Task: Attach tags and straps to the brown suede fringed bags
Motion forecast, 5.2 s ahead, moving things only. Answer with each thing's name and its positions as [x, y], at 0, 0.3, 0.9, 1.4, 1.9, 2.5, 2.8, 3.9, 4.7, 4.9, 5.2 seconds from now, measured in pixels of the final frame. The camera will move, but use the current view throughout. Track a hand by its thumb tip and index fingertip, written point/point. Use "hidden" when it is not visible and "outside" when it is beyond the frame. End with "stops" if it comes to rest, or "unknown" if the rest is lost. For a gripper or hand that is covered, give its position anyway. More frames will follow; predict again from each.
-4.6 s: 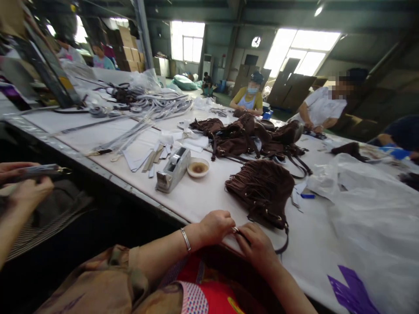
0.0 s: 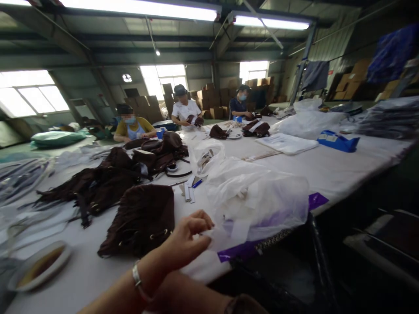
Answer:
brown strap with metal clasp: hidden hidden [93, 300] [91, 298] [95, 313] outside outside outside outside [116, 313] [113, 308]
translucent plastic sleeve: [219, 235] outside outside outside outside outside outside outside outside outside outside
left hand: [208, 238]/[208, 244] [20, 303]/[32, 299] outside/[49, 309] outside/[84, 300] outside outside outside outside outside outside [111, 303]/outside

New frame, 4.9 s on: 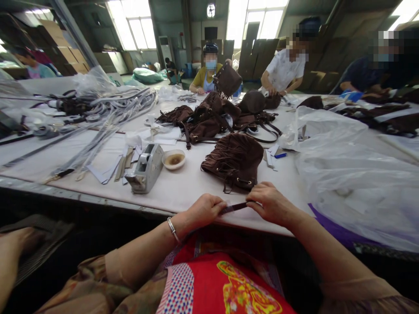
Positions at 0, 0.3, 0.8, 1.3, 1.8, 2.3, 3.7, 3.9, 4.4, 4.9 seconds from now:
brown strap with metal clasp: [237, 207] [234, 202] [236, 194] [238, 199] [230, 204] [217, 206] [213, 204] [216, 204] [225, 201] [221, 196]
translucent plastic sleeve: [224, 212] [231, 207] [236, 196] [235, 208] [230, 204] [217, 206] [214, 206] [217, 206] [227, 201] [222, 197]
left hand: [228, 205]/[223, 216] [234, 199]/[229, 212] [237, 192]/[234, 204] [244, 213]/[238, 213] [224, 209]/[225, 210] [210, 211]/[211, 198] [211, 196]/[209, 202] [216, 196]/[210, 199] [221, 201]/[218, 202] [216, 199]/[216, 202]
right hand: [245, 205]/[247, 207] [238, 200]/[239, 205] [242, 196]/[238, 192] [244, 187]/[242, 182] [232, 207]/[225, 204] [232, 210]/[228, 214] [217, 205]/[216, 211] [218, 211]/[216, 210] [229, 217]/[222, 211] [231, 204]/[225, 197]

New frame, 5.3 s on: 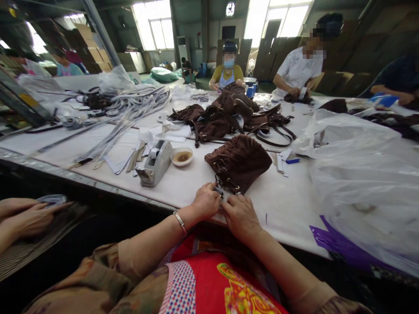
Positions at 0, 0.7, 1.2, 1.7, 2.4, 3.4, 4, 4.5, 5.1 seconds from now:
brown strap with metal clasp: [221, 197] [221, 196] [219, 198] [220, 197] [222, 196] [224, 196] [225, 196] [228, 195] [232, 198]
translucent plastic sleeve: [221, 197] [221, 196] [219, 198] [220, 197] [223, 197] [225, 197] [226, 196] [231, 193] [234, 196]
narrow paper tag strip: hidden hidden hidden hidden hidden hidden [267, 190] [240, 216] [233, 212]
left hand: [219, 197]/[219, 201] [213, 202]/[216, 205] [211, 203]/[217, 206] [224, 207]/[225, 202] [218, 202]/[224, 203] unknown
right hand: [225, 209]/[224, 208] [229, 204]/[229, 207] [224, 205]/[221, 204] [226, 207]/[220, 204] [282, 169]/[279, 167] [259, 153]/[261, 154] [268, 200]/[267, 206] [245, 224]/[249, 237] [234, 213]/[233, 219]

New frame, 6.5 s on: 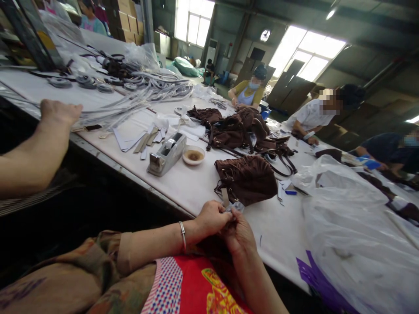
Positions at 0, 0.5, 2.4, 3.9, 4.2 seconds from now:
brown strap with metal clasp: [236, 209] [235, 211] [223, 209] [222, 212] [225, 213]
translucent plastic sleeve: [237, 208] [237, 210] [223, 210] stops
narrow paper tag strip: [225, 197] [225, 199] [223, 210] [222, 213] [225, 214]
right hand: [230, 207]/[229, 207] [229, 214]/[226, 212] [228, 207]/[224, 200] [227, 214]/[228, 219] [229, 219]/[229, 225]

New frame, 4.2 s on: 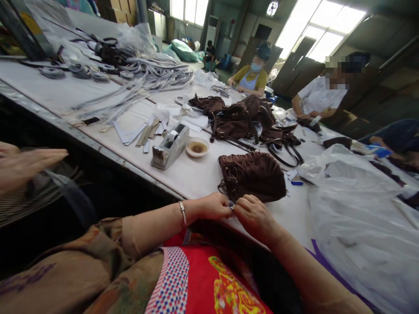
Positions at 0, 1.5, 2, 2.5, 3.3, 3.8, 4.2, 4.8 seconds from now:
brown strap with metal clasp: [231, 205] hidden [208, 190] [214, 187] [224, 194] [225, 199] [227, 203] [235, 201]
translucent plastic sleeve: [231, 205] hidden [208, 190] [214, 192] [224, 194] [225, 199] [227, 203] [235, 200]
narrow paper tag strip: [231, 207] hidden hidden hidden [223, 195] [225, 197] [227, 199] [235, 199]
right hand: [235, 212]/[236, 217] [154, 145]/[155, 148] [144, 159]/[145, 162] [206, 185]/[206, 193] [220, 196]/[227, 207] [221, 196]/[227, 207] [225, 204]/[229, 211] [234, 206]/[234, 211]

